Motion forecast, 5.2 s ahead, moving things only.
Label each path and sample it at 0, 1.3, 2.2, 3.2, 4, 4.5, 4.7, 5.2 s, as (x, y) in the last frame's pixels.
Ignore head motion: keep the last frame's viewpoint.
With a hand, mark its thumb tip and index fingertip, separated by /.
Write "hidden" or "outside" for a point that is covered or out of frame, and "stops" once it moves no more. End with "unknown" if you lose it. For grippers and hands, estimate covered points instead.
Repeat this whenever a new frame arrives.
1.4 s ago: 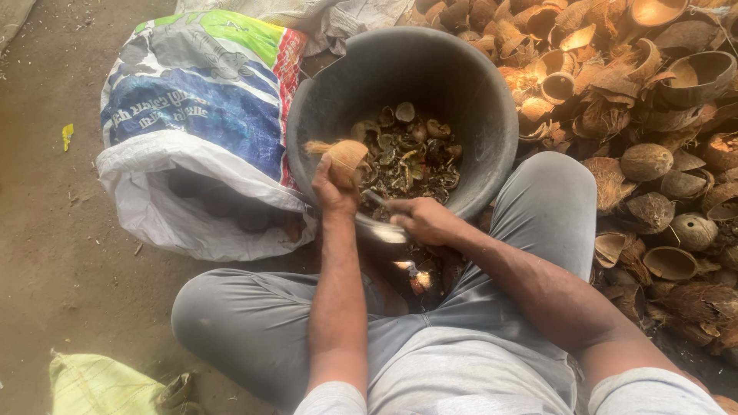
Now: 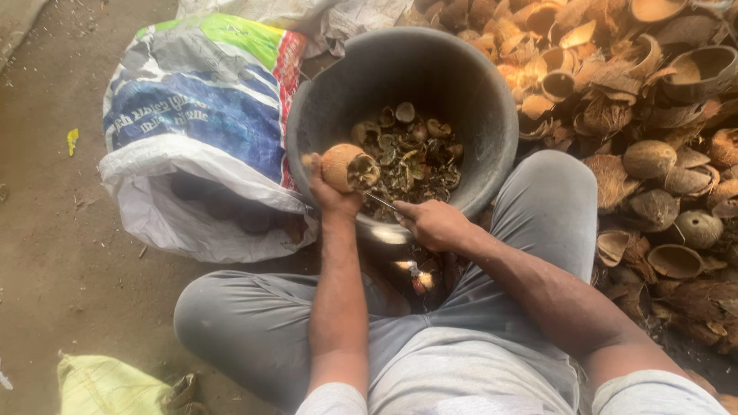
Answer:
knife: (389, 205) (397, 184) (390, 181) (395, 183) (404, 182) (405, 184) (399, 190) (387, 172)
light brown tufted coconut shell: (347, 168) (342, 165) (356, 174) (359, 175) (373, 183) (376, 183) (341, 167) (336, 181)
left hand: (319, 155)/(335, 148) (323, 158)/(324, 154) (334, 156)/(353, 152) (341, 165)/(363, 151) (359, 169)/(381, 168) (357, 163)/(366, 177) (316, 157)/(324, 155) (301, 163)/(327, 154)
right hand: (401, 219)/(394, 199) (401, 205)/(399, 181) (405, 197)/(394, 179) (404, 199)/(403, 180) (422, 195)/(415, 179) (413, 196)/(412, 187) (420, 198)/(413, 187) (393, 199)/(389, 180)

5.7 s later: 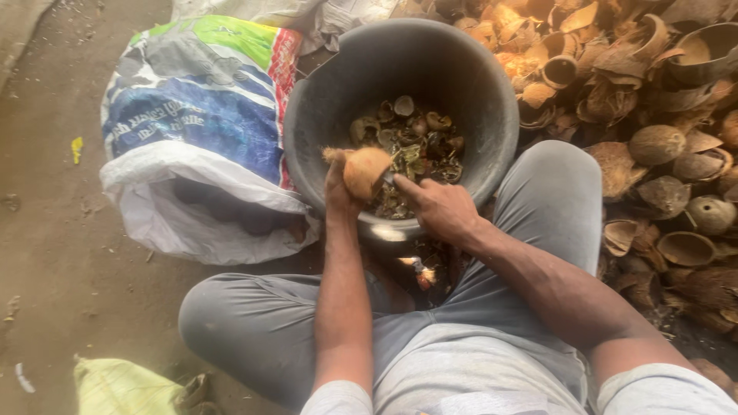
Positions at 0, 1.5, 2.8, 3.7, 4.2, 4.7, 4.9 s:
knife: (391, 181) (380, 202) (383, 185) (428, 149) (415, 158) (412, 152) (394, 157)
light brown tufted coconut shell: (366, 172) (338, 173) (354, 167) (340, 170) (375, 123) hidden hidden
left hand: (336, 152)/(358, 147) (308, 164)/(328, 149) (328, 165)/(340, 157) (315, 162)/(338, 144) (384, 146)/(377, 142) (337, 159)/(336, 147) (204, 182)/(199, 167)
right hand: (408, 200)/(396, 178) (394, 218)/(385, 196) (395, 202)/(390, 187) (426, 169)/(424, 150) (410, 173)/(408, 158) (413, 174)/(414, 156) (397, 183)/(401, 162)

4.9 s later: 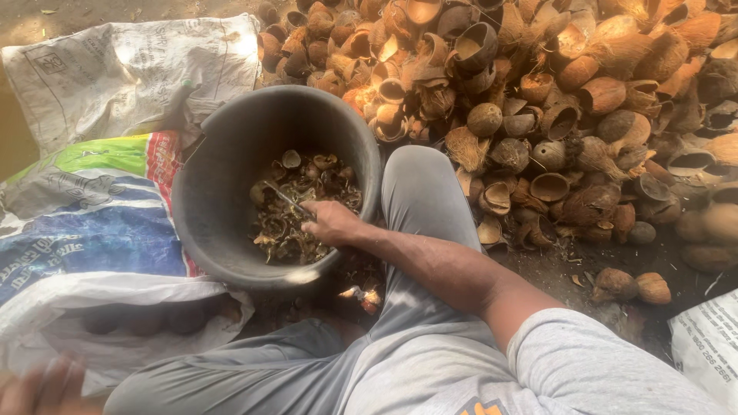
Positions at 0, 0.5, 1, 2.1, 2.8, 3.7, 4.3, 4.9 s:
knife: (293, 204) hidden hidden hidden (316, 208) (245, 224) (233, 232) (242, 231)
dark brown tufted coconut shell: hidden hidden hidden hidden (154, 314) (155, 191) (177, 205) (185, 205)
left hand: (95, 301)/(85, 288) outside (277, 332)/(271, 324) (211, 302)/(217, 299) (128, 333)/(145, 306) (111, 191)/(145, 156) (137, 202)/(155, 184) (148, 202)/(164, 185)
right hand: (303, 225)/(302, 206) (312, 235)/(310, 214) (312, 234)/(324, 228) (332, 225)/(331, 219) (316, 221)/(316, 202) (290, 244)/(265, 218) (286, 249)/(247, 226) (273, 250)/(254, 226)

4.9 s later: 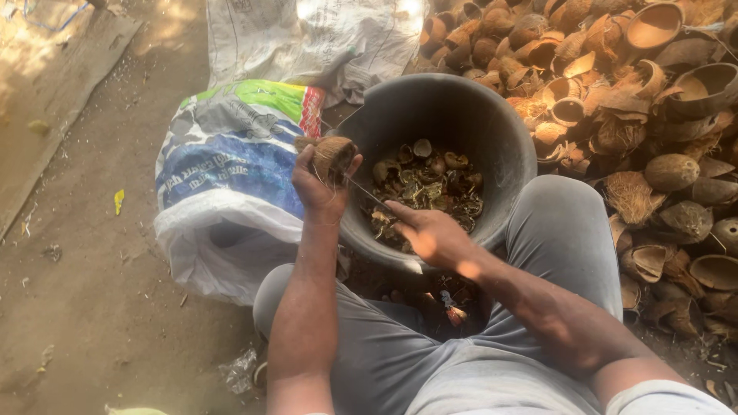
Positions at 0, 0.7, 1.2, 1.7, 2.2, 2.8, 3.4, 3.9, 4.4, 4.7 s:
knife: (376, 199) (361, 206) (364, 207) (371, 213) (361, 209) (367, 205) (370, 207) (369, 203) (371, 217) (365, 212)
dark brown tufted coconut shell: (333, 159) (330, 169) (333, 173) (342, 171) (336, 168) (340, 167) (339, 172) (340, 168) (342, 169) (338, 174)
left hand: (307, 147)/(323, 135) (305, 159)/(321, 153) (307, 164)/(322, 166) (329, 151)/(337, 152) (326, 152)/(324, 151) (325, 149)/(332, 146) (312, 153)/(327, 151) (333, 154)/(336, 151) (330, 153)/(333, 151) (324, 156)/(326, 159)
right hand: (399, 227)/(386, 198) (364, 220)/(361, 194) (392, 227)/(369, 196) (388, 227)/(378, 211) (396, 239)/(371, 201) (386, 223)/(373, 206) (373, 219)/(363, 200) (398, 227)/(388, 204) (392, 230)/(384, 215) (381, 233)/(378, 210)

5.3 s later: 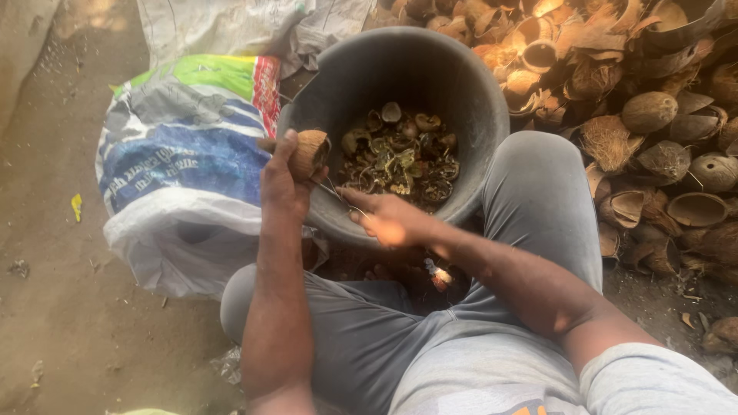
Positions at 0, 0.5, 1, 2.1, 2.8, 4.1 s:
knife: (344, 202) (336, 200) (337, 196) (341, 193) (345, 184) (467, 116)
dark brown tufted coconut shell: (308, 153) (302, 159) (303, 156) (308, 151) (311, 148) (414, 140)
left hand: (290, 139)/(298, 140) (289, 140)/(292, 148) (272, 141)/(289, 139) (278, 136)/(298, 125) (283, 139)/(293, 131) (385, 124)/(398, 134)
right hand: (356, 215)/(348, 188) (374, 224)/(341, 187) (356, 215)/(344, 190) (346, 209)/(338, 183) (357, 203)/(351, 184) (433, 168)/(448, 136)

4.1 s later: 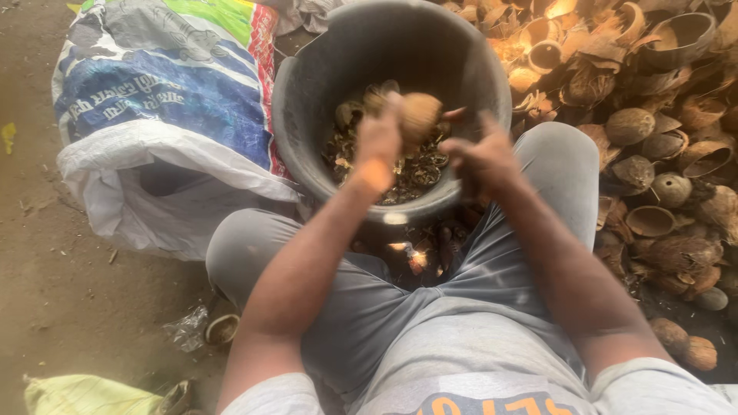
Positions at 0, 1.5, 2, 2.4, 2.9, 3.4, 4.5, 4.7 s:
knife: (479, 98) (511, 93) (489, 104) (479, 113) (433, 139) (425, 135) (428, 159) (415, 177)
shallow coconut shell piece: hidden hidden hidden hidden hidden (162, 198) (370, 141) (369, 139)
left hand: (391, 93)/(397, 108) (364, 96)/(365, 105) (714, 207)/(716, 199) (228, 56)/(214, 42) (240, 200)/(236, 203) (154, 196)/(157, 198) (344, 123)/(368, 108) (351, 126)/(373, 111)
right hand: (438, 146)/(452, 116) (482, 113)/(489, 110) (467, 117)/(472, 115) (466, 137)/(466, 132) (434, 163)/(435, 136) (428, 164)/(430, 136) (443, 180)/(436, 152) (434, 196)/(422, 173)

